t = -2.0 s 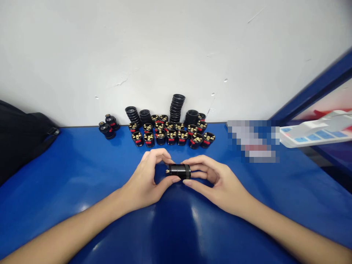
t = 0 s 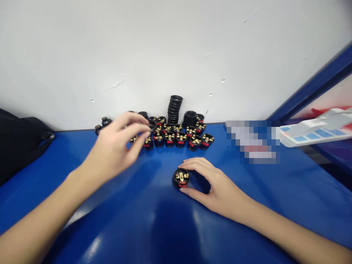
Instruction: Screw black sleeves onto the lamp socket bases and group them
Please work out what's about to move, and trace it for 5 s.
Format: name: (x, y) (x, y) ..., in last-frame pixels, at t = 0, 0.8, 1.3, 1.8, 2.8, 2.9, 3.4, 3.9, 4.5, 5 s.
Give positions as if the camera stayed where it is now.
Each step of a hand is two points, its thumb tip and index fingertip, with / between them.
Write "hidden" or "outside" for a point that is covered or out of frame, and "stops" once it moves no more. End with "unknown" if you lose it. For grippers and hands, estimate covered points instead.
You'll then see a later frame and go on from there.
black lamp socket base with red switch: (181, 178) (183, 172) (184, 176) (182, 174) (183, 171) (183, 172) (183, 172) (183, 171) (183, 172) (184, 174)
black domed socket cap: (150, 127) (167, 172) (172, 175) (170, 175) (168, 171) (169, 172) (169, 172) (168, 170) (168, 171) (169, 175)
left hand: (147, 134)/(151, 134) (170, 181)/(170, 158) (175, 171)/(176, 169) (174, 166)/(175, 171) (174, 179)/(173, 154) (167, 171)/(172, 154) (171, 174)/(172, 154) (171, 175)/(173, 155) (173, 178)/(175, 162) (176, 183)/(178, 163)
right hand: (182, 186)/(179, 173) (187, 180)/(178, 168) (189, 178)/(183, 172) (186, 183)/(183, 167) (185, 179)/(183, 165) (185, 180)/(183, 165) (186, 181)/(184, 167) (185, 180)/(186, 165) (186, 181)/(186, 166) (186, 182)/(187, 169)

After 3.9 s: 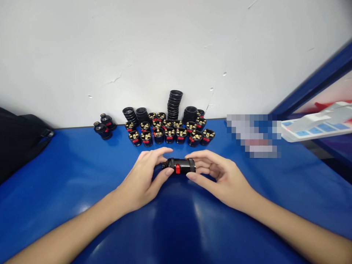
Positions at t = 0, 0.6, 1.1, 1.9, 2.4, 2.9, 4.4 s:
black lamp socket base with red switch: (183, 166) (183, 167) (184, 169) (182, 172) (154, 170) (111, 149) hidden
black domed socket cap: (168, 165) (167, 166) (168, 169) (167, 172) (124, 153) (104, 144) hidden
left hand: (170, 170)/(173, 150) (172, 173)/(175, 158) (176, 178)/(177, 158) (177, 185)/(178, 163) (160, 170)/(155, 166) (110, 144)/(102, 142) (128, 142)/(132, 124)

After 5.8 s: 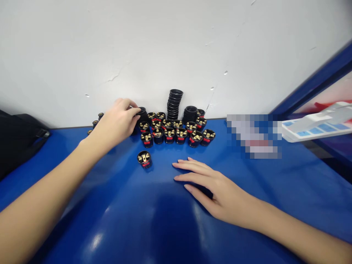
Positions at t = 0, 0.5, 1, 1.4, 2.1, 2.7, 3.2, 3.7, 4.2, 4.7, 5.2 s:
black lamp socket base with red switch: (145, 160) (145, 160) (145, 160) (144, 155) (172, 171) (179, 173) stops
black threaded sleeve ring: (141, 111) (148, 111) (180, 168) (183, 172) (187, 170) (190, 174) (189, 176) (190, 172) stops
left hand: (139, 116)/(142, 113) (146, 117)/(148, 117) (171, 173)/(183, 174) (157, 164)/(156, 152) (171, 176)/(181, 165) (184, 165)/(177, 172) (184, 168)/(175, 172) (176, 183)/(182, 169) (175, 178)/(179, 164) (175, 179)/(176, 158) (172, 179)/(180, 164)
right hand: (188, 185)/(174, 182) (189, 185)/(175, 175) (189, 179)/(183, 178) (186, 181)/(186, 181) (188, 179)/(184, 163) (192, 181)/(189, 173) (191, 182)/(188, 174) (189, 181)/(186, 166) (188, 178)/(187, 167) stops

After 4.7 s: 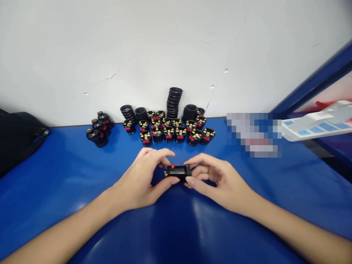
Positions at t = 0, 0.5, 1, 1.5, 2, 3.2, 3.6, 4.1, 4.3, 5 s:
left hand: (174, 177)/(175, 156) (171, 178)/(179, 162) (176, 182)/(177, 156) (178, 189)/(175, 150) (180, 191)/(175, 151) (179, 188)/(176, 151) (178, 189)/(172, 147) (180, 189)/(179, 153) (174, 178)/(178, 154) (176, 184)/(176, 152)

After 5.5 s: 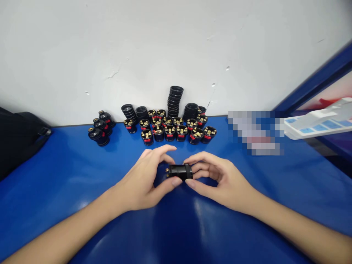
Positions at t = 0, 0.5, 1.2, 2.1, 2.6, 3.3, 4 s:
black lamp socket base with red switch: (177, 172) (178, 171) (179, 175) (183, 179) (183, 180) (183, 179) (186, 170)
black domed socket cap: (127, 108) (127, 108) (127, 108) (127, 108) (127, 108) (165, 162) (169, 171)
left hand: (177, 179)/(178, 151) (178, 180)/(173, 162) (178, 182)/(171, 166) (141, 127)/(142, 123) (127, 110)/(130, 113) (165, 170)/(168, 168) (173, 181)/(173, 156)
right hand: (186, 182)/(185, 167) (186, 182)/(187, 166) (186, 179)/(185, 165) (183, 189)/(179, 175) (183, 188)/(179, 173) (184, 187)/(179, 175) (188, 177)/(178, 162)

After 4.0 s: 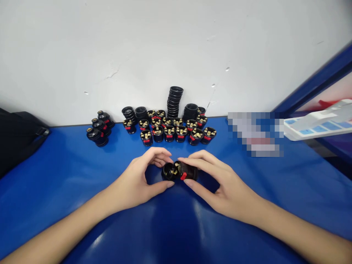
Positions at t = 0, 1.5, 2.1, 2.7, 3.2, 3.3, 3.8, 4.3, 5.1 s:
left hand: (172, 183)/(172, 157) (170, 175)/(176, 156) (171, 177)/(175, 155) (171, 178)/(174, 154) (175, 182)/(176, 155) (174, 181)/(176, 155) (177, 184)/(175, 162) (176, 183)/(177, 165) (177, 187)/(176, 167)
right hand: (188, 179)/(177, 163) (185, 182)/(184, 166) stops

